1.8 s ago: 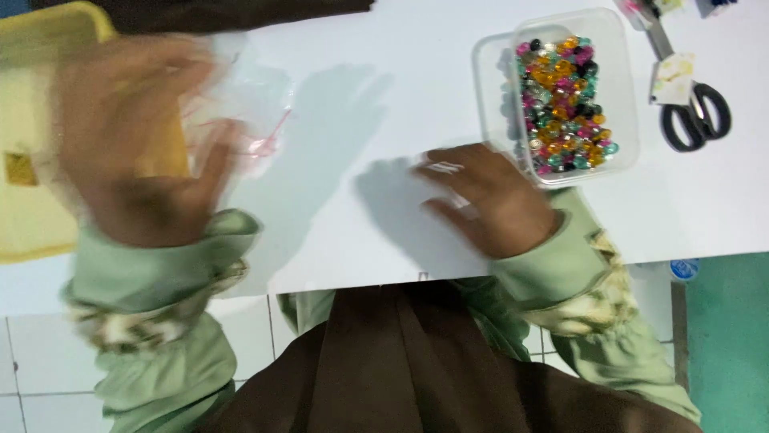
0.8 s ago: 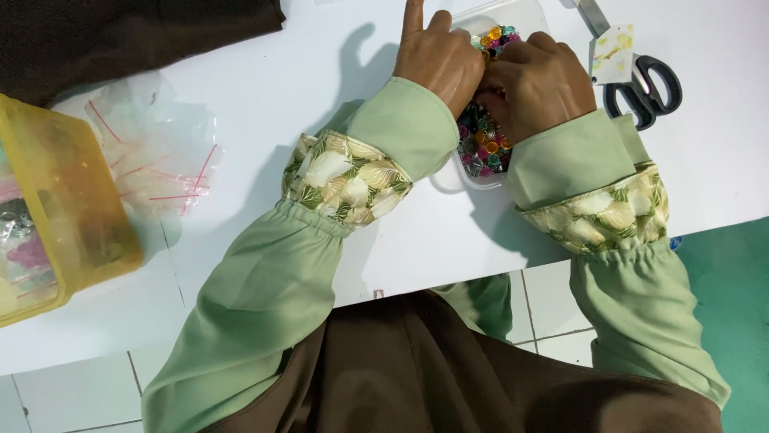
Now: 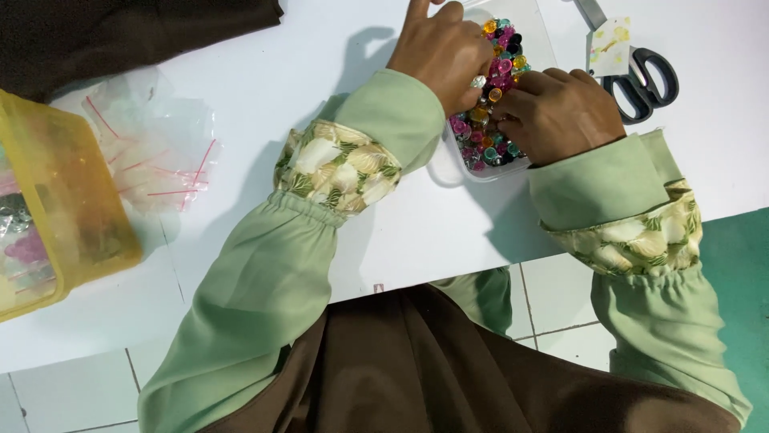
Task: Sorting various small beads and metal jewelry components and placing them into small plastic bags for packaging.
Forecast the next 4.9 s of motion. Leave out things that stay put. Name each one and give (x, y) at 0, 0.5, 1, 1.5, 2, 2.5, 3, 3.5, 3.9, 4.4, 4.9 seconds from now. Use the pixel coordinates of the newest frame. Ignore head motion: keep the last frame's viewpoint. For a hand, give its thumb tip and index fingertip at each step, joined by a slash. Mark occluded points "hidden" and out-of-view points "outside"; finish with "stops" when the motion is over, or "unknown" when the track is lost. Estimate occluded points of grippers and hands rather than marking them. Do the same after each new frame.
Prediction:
round silver button: hidden (446, 103) (321, 173) hidden hidden hidden hidden hidden hidden hidden hidden
round silver button: hidden hidden hidden hidden hidden hidden (467, 87) (465, 94) (469, 98) (466, 101) (453, 65)
left hand: (475, 84)/(474, 74) (440, 108)/(447, 99) (314, 173)/(317, 165) (454, 101)/(462, 96) (442, 81)/(460, 97) (472, 72)/(468, 77) (468, 82)/(463, 87) (464, 93)/(462, 93) (471, 97)/(468, 96) (468, 100)/(465, 98) (438, 68)/(448, 53)
right hand: (505, 112)/(496, 108) (498, 127)/(501, 122) (336, 186)/(343, 189) (486, 121)/(487, 105) (489, 112)/(484, 116) (478, 110)/(473, 116) (490, 110)/(488, 107) (492, 98)/(488, 100) (483, 101)/(476, 109) (492, 101)/(479, 107) (547, 61)/(540, 33)

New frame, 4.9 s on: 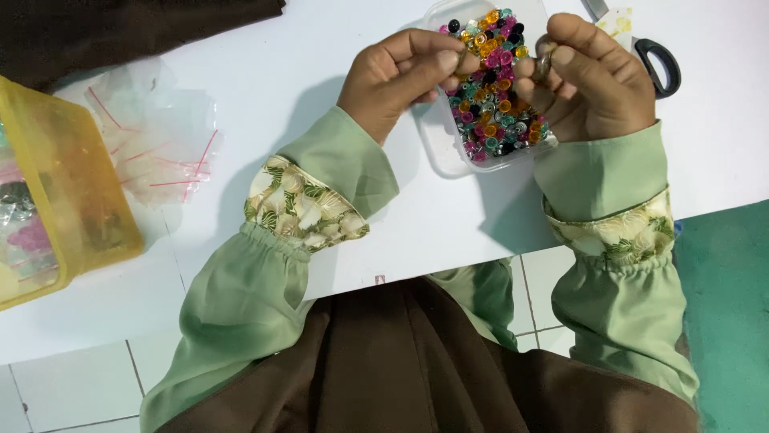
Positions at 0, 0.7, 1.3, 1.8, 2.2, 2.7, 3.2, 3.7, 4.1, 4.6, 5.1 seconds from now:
round silver button: (542, 67) (378, 123) (378, 123) (342, 162) (341, 163) hidden hidden hidden hidden hidden hidden
round silver button: (464, 60) (358, 41) (358, 158) (352, 176) (352, 176) hidden hidden hidden hidden hidden hidden
round silver button: hidden hidden (399, 160) (376, 191) (363, 185) (383, 183) (383, 182) (382, 181) (382, 180) (375, 171) (369, 168)
left hand: (449, 62)/(459, 48) (349, 47)/(343, 37) (350, 169)/(356, 162) (381, 215)/(333, 110) (364, 205)/(332, 113) (365, 196)/(353, 179) (352, 192)/(339, 192) (340, 170)/(335, 155) (336, 169)/(334, 164) (354, 186)/(338, 159) (349, 181)/(340, 157)
right hand: (557, 56)/(551, 29) (494, 108)/(485, 101) (405, 156)/(399, 150) (374, 157)/(348, 112) (377, 187)/(356, 128) (370, 182)/(368, 169) (375, 171)/(375, 174) (358, 165)/(352, 146) (372, 144)/(363, 142) (380, 173)/(364, 151) (365, 172)/(351, 147)

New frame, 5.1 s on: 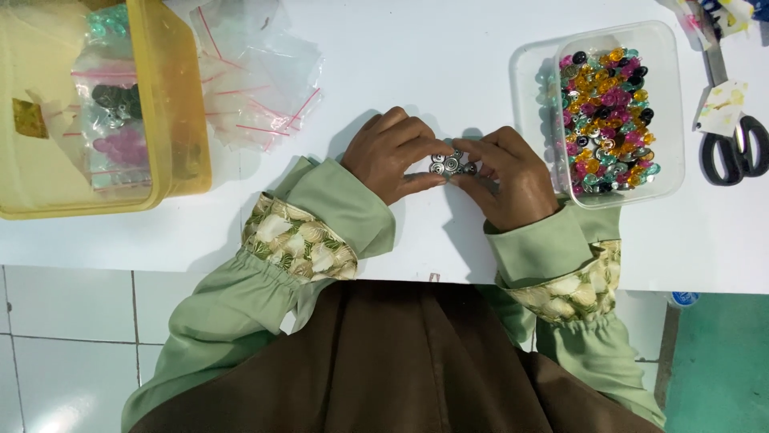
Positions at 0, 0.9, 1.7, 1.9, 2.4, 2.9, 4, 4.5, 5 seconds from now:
small clear zip bag with red seal: hidden hidden hidden (259, 123) (261, 137) (282, 127) (330, 108) (374, 127) (375, 135)
round silver button: (470, 168) (469, 199) stops
left hand: (446, 176)/(447, 151) (443, 177)/(444, 162) (274, 138)/(238, 85) (274, 140)/(233, 86) (294, 144)/(216, 82) (254, 112)/(272, 102) (328, 116)/(311, 103) (385, 122)/(368, 130) (409, 149)/(395, 110)
right hand: (462, 171)/(459, 143) (561, 142)/(558, 112) (322, 162)/(300, 121) (296, 136)/(262, 93) (277, 120)/(267, 111) (312, 127)/(313, 126) (375, 131)/(394, 91) (374, 152)/(379, 129) (401, 155)/(392, 132)

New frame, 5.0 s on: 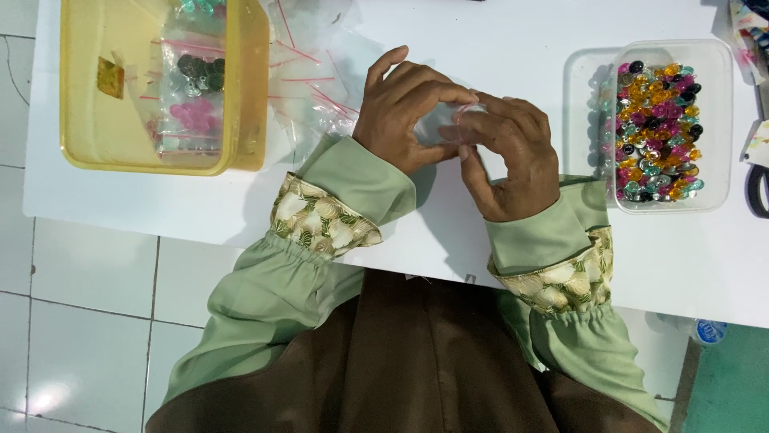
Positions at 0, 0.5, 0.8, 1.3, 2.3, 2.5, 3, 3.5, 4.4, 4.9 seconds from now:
small clear zip bag with red seal: (447, 124) (451, 121) (468, 152) (483, 175) (480, 176) (480, 176) (475, 173) stops
left hand: (476, 141)/(469, 102) (468, 144)/(456, 95) (484, 182)/(482, 127) (497, 204)/(502, 154) stops
right hand: (469, 145)/(468, 121) (476, 140)/(480, 93) (469, 172)/(467, 158) (531, 171)/(524, 170) (505, 193)/(501, 187) (510, 188)/(504, 188) (538, 170)/(532, 166) (542, 162)/(539, 159) (503, 186)/(497, 192) (532, 172)/(527, 166)

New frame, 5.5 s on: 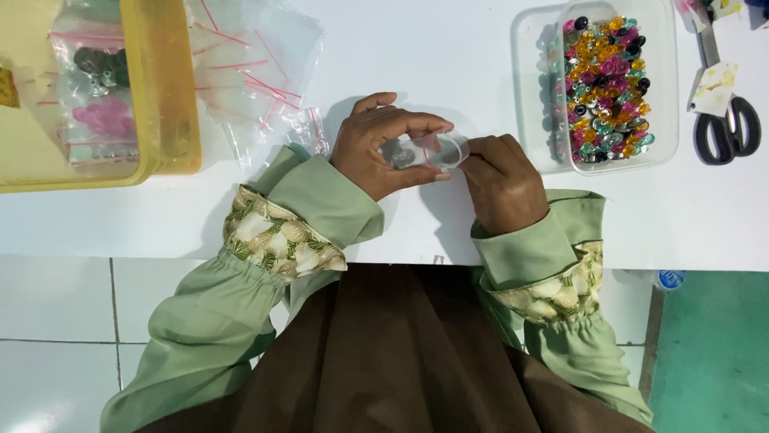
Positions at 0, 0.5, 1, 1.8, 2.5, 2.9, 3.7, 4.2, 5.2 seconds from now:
small clear zip bag with red seal: (425, 152) (423, 151) (424, 151) (421, 139) (444, 141) (432, 141) (412, 142) (408, 132) (430, 114)
left hand: (449, 179)/(445, 126) (449, 180)/(447, 126) (448, 181)/(446, 127) (450, 177)/(440, 99) (446, 169)/(429, 153) (446, 178)/(435, 114) (407, 127)/(411, 131) (394, 114)/(403, 117) (424, 136)/(415, 124)
right hand: (465, 151)/(460, 162) (478, 150)/(468, 143) (484, 162)/(475, 166) (445, 142)/(450, 141) (474, 144)/(492, 115) (463, 142)/(468, 136) (419, 127)/(418, 138) (425, 121)/(424, 129) (452, 105)/(450, 110)

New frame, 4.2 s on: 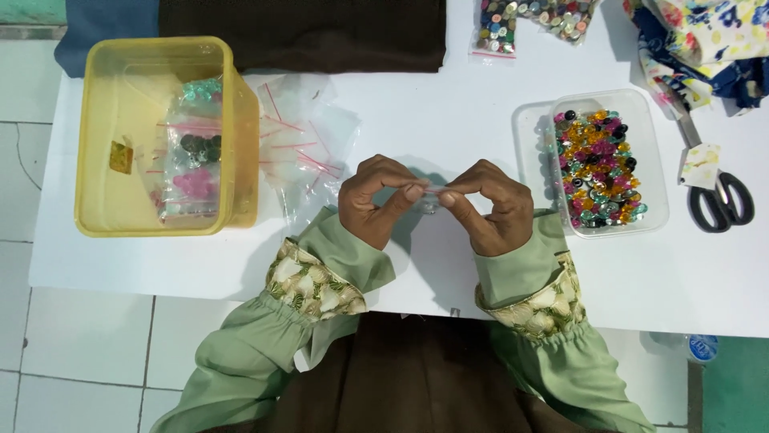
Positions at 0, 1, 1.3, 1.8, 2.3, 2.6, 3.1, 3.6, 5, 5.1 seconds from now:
small clear zip bag with red seal: (429, 197) (446, 184) (445, 173) (434, 171) (420, 158) (420, 155) (430, 152) (440, 183) (449, 234) (445, 236)
left hand: (418, 184)/(425, 186) (441, 201)/(434, 191) (443, 197)/(439, 191) (451, 201)/(443, 165) (431, 183)/(428, 150) (432, 184)/(424, 150) (431, 189)/(423, 155) (432, 188)/(430, 169) (442, 275)/(435, 243) (440, 275)/(434, 249)
right hand: (443, 189)/(442, 195) (463, 178)/(462, 181) (450, 186)/(454, 181) (463, 179)/(446, 175) (448, 179)/(453, 169) (449, 176)/(451, 168) (448, 181)/(449, 176) (446, 210)/(455, 206) (450, 269)/(459, 262) (446, 272)/(455, 263)

